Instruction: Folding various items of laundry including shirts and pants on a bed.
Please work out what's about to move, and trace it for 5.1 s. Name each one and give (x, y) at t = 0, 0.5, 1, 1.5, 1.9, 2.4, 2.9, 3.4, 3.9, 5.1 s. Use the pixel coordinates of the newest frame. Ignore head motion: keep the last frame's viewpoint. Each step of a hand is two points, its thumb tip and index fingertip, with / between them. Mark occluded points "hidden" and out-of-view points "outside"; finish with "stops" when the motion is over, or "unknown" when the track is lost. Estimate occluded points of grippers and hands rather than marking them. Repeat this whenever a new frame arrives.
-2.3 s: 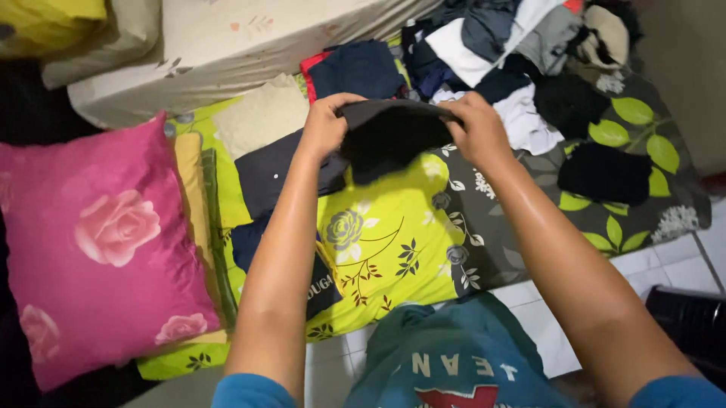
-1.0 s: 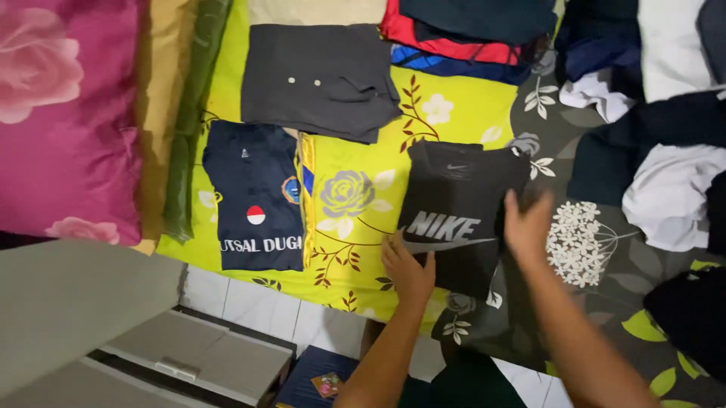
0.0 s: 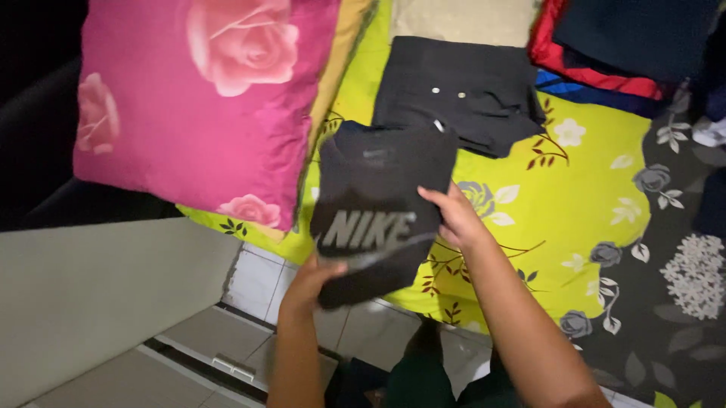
black Nike T-shirt: (380, 215) (383, 200) (414, 187) stops
gray BONRO 05 T-shirt: outside outside outside outside outside outside outside outside outside (684, 246)
left hand: (348, 265)/(347, 234) (344, 237)/(333, 222) (424, 244)/(397, 221) (611, 240)/(601, 233) (600, 231)/(602, 242) (598, 216)/(600, 243) (594, 221)/(584, 245) outside outside (716, 228)/outside
right hand: (423, 192)/(422, 175) (414, 238)/(424, 222) (521, 313)/(529, 295) (616, 278)/(622, 268) outside outside outside outside outside outside

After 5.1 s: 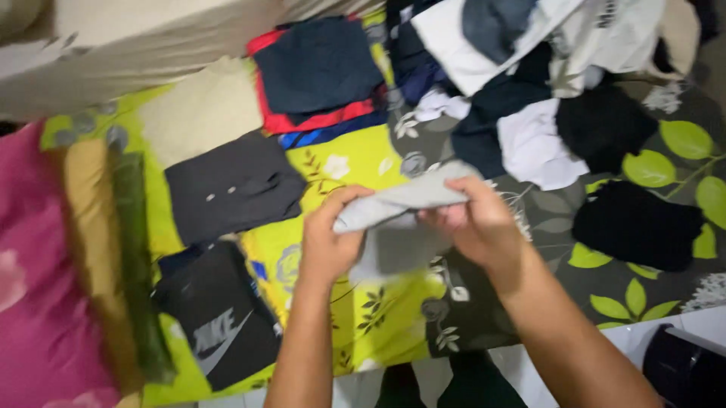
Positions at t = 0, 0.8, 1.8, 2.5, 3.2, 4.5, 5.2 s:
gray BONRO 05 T-shirt: (403, 221) (383, 233) (386, 240) (382, 243) (382, 248) (240, 306) (208, 325)
left hand: (358, 222)/(368, 195) (360, 318)/(360, 308) (358, 265)/(345, 264) (364, 289)/(356, 297) (371, 286)/(335, 283) (242, 366)/(243, 361) (304, 306)/(268, 312)
right hand: (455, 182)/(433, 182) (427, 302)/(430, 301) (407, 281)/(425, 271) (410, 287)/(418, 282) (404, 225)/(419, 222) (269, 327)/(272, 306) (426, 322)/(419, 299)

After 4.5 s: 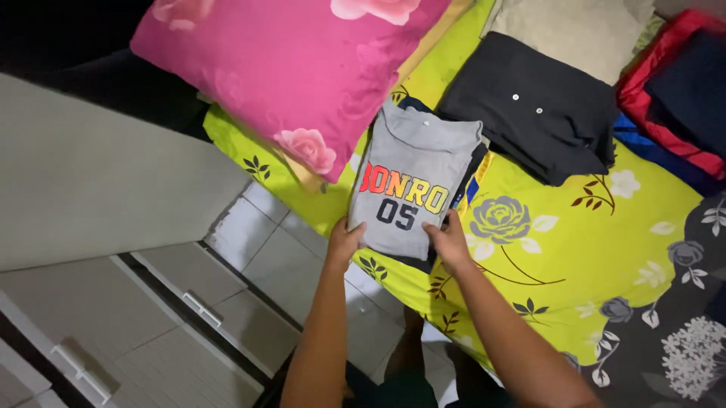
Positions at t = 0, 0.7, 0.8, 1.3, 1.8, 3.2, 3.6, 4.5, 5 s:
gray BONRO 05 T-shirt: (411, 184) (380, 176) stops
white Montley T-shirt: hidden outside outside outside outside outside (587, 274) (603, 279) (589, 290)
left hand: (365, 224)/(361, 220) (460, 239)/(434, 213) (508, 270)/(492, 237) (596, 333)/(571, 280) outside (692, 308)/(672, 274) (520, 297)/(512, 285) (532, 303)/(509, 288) (523, 304)/(520, 295)
right hand: (424, 225)/(435, 212) (539, 353)/(553, 333) (573, 368)/(587, 354) outside outside outside (568, 343)/(573, 343) (617, 225)/(653, 199) (615, 274)/(608, 256)

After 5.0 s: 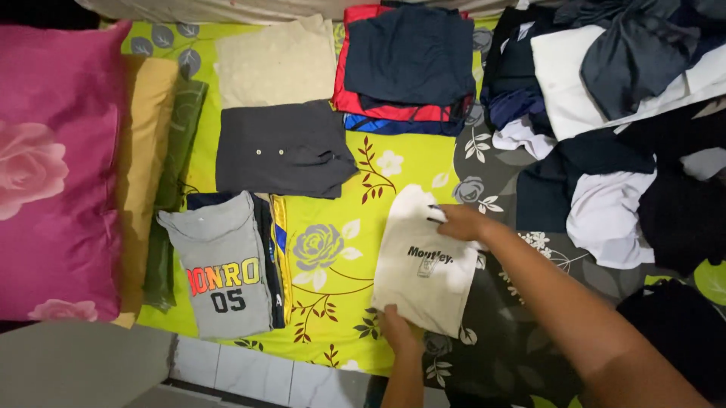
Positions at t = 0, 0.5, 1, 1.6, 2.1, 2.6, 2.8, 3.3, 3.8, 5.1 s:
white Montley T-shirt: (427, 261) (428, 268) (422, 287) (418, 284) (256, 296) (218, 271) (197, 282) (200, 273) stops
shiny dark gray shorts: (635, 62) (635, 62) (635, 62) (635, 62) (635, 62) (635, 62) (635, 62) (635, 62) (635, 62) (469, 338)
left hand: (391, 303)/(393, 292) (366, 276)/(365, 271) (398, 344)/(399, 334) (368, 314)/(366, 311) (221, 368)/(235, 348) (244, 321)/(235, 324) (236, 334)/(227, 339) (320, 309)/(298, 290) (512, 230)/(508, 196) (440, 285)/(431, 257)
right hand: (441, 233)/(433, 218) (463, 256)/(467, 229) (451, 265)/(454, 238) (431, 266)/(437, 244) (259, 260)/(238, 228) (220, 238)/(197, 206) (215, 254)/(191, 236) (353, 331)/(345, 297) (467, 313)/(499, 290) (454, 275)/(475, 240)

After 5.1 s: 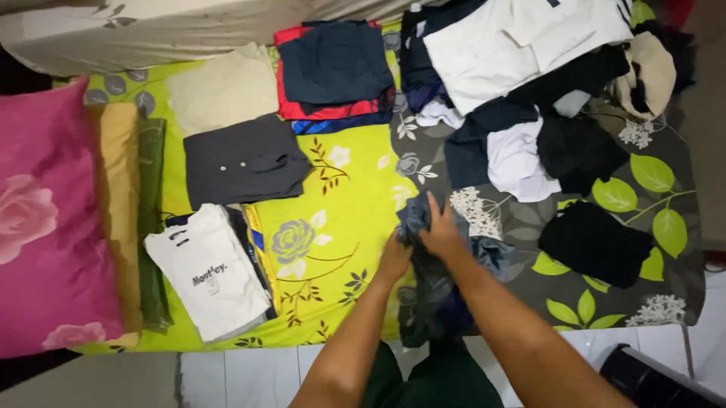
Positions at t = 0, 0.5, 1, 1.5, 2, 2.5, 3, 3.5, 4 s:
shiny dark gray shorts: (437, 272) (397, 330) (383, 277) (355, 211) (370, 221) (371, 278) (386, 209) (365, 301) (276, 213)
left hand: (413, 248)/(400, 228) (393, 287)/(383, 274) (315, 242)/(291, 225) (269, 154)/(280, 159) (230, 171)/(246, 155) (233, 242)/(229, 209) (6, 255)/outside outside (101, 339)/(192, 296)
right hand: (420, 234)/(428, 200) (421, 275)/(439, 284) (472, 250)/(480, 227) (472, 194)/(466, 194) (506, 217)/(471, 182) (528, 252)/(521, 227) (653, 214)/(614, 145) (349, 145)/(234, 189) (290, 276)/(339, 290)

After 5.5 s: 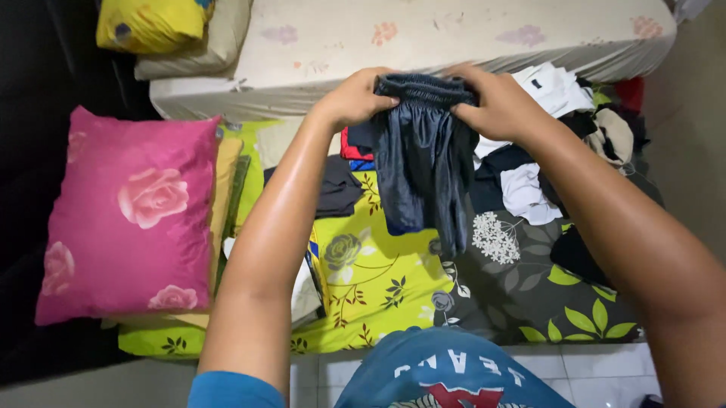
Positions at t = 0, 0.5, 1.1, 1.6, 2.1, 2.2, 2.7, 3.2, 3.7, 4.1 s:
shiny dark gray shorts: (423, 159) (402, 156) (405, 227) (399, 215) (406, 255) (410, 258) (380, 140) (369, 123) stops
white collared shirt: (544, 96) (544, 96) (544, 96) (544, 96) (544, 96) (544, 96) (544, 96) (544, 96) (463, 76) (458, 88)
left hand: (396, 105)/(403, 77) (376, 190)/(390, 160) (400, 299)/(395, 286) (382, 230)/(356, 229) (390, 270)/(388, 265) (389, 277)/(390, 272) (359, 158)/(348, 145) (351, 157)/(334, 146) (386, 172)/(376, 160) (428, 163)/(439, 161)
right hand: (457, 111)/(457, 70) (446, 189)/(439, 162) (438, 292)/(435, 275) (421, 226)/(446, 207) (438, 268)/(439, 271) (445, 275)/(442, 275) (414, 152)/(414, 132) (414, 159)/(423, 150) (453, 145)/(458, 133) (455, 167)/(453, 160)

